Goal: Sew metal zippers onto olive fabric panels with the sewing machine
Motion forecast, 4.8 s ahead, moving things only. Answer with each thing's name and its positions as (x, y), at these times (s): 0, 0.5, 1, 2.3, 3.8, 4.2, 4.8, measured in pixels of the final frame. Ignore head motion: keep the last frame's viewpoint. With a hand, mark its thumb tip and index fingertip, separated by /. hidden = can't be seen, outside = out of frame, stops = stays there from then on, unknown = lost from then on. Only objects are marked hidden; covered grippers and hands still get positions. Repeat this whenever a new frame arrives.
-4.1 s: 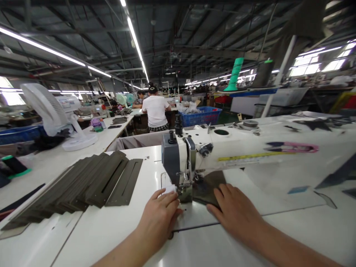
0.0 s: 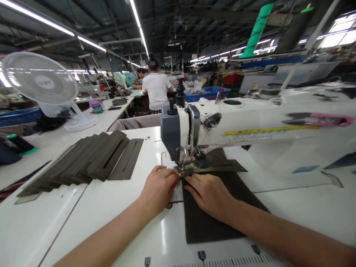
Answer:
olive fabric panel with metal zipper: (214, 178) (219, 176) (221, 174) (210, 188) (219, 185) (212, 206) (211, 214)
left hand: (176, 178)/(181, 177) (178, 178)/(181, 180) (179, 175)/(179, 178) (176, 189)/(183, 191) (180, 171)/(182, 171) (179, 214)/(189, 214) (179, 193)/(184, 191)
right hand: (187, 185)/(184, 181) (190, 181)/(183, 172) (189, 178)/(183, 172) (225, 181)/(219, 181) (191, 208)/(191, 205) (201, 163)/(199, 163) (213, 160)/(217, 166)

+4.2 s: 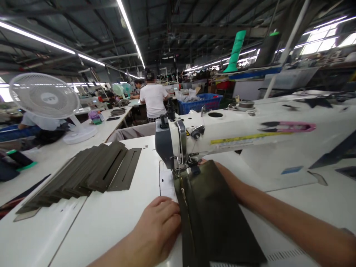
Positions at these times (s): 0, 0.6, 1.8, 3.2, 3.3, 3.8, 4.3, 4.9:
olive fabric panel with metal zipper: (209, 211) (208, 219) (204, 224) (205, 192) (204, 187) (207, 193) (203, 187) (196, 184)
left hand: (176, 220)/(186, 219) (177, 200)/(182, 198) (176, 192)/(184, 188) (179, 199)/(183, 194) (178, 197)/(181, 192) (179, 209)/(187, 204) (178, 200)/(185, 199) (176, 192)/(183, 190)
right hand: (198, 169)/(196, 169) (209, 166)/(213, 171) (188, 192)/(181, 182) (189, 196)/(181, 183) (188, 193)/(180, 182) (199, 235)/(185, 215) (196, 220)/(183, 210) (187, 184)/(187, 180)

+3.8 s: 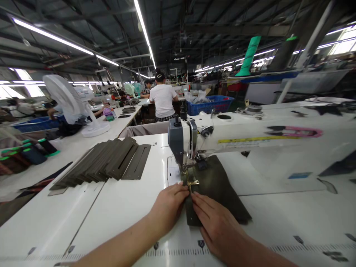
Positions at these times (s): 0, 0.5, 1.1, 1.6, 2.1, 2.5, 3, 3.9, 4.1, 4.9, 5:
olive fabric panel with metal zipper: (211, 187) (208, 182) (202, 179) (204, 187) (202, 187) (202, 189) (208, 174) (205, 165) (207, 175) (205, 169) (206, 171)
left hand: (185, 199)/(193, 195) (185, 192)/(191, 191) (183, 184)/(189, 183) (183, 185)/(191, 181) (183, 186)/(191, 182) (185, 186)/(191, 182) (182, 190)/(191, 185) (185, 188)/(183, 187) (184, 190)/(186, 193) (184, 182)/(186, 180) (184, 184)/(187, 181)
right hand: (202, 221)/(191, 204) (200, 209)/(188, 200) (193, 179)/(193, 175) (192, 167)/(194, 170) (191, 170)/(193, 171) (192, 170)/(191, 170) (195, 196)/(187, 183) (193, 184)/(195, 190) (199, 193)/(190, 188) (193, 183)/(188, 176) (197, 184)/(188, 178)

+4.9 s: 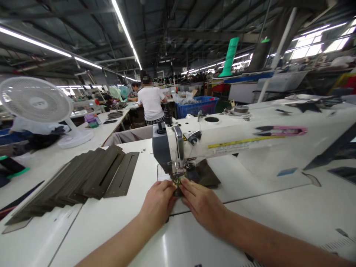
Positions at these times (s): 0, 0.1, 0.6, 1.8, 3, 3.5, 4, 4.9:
olive fabric panel with metal zipper: (197, 177) (198, 179) (198, 175) (198, 172) (205, 209) (206, 195) (211, 201) (207, 198)
left hand: (175, 193)/(178, 191) (175, 197)/(178, 193) (176, 190)/(178, 190) (176, 187)/(176, 190) (171, 200)/(176, 207) (224, 240)/(234, 229) (180, 201)/(183, 197) (175, 191)/(178, 191)
right hand: (186, 194)/(180, 186) (190, 195)/(180, 188) (188, 187)/(178, 184) (183, 184)/(179, 187) unknown

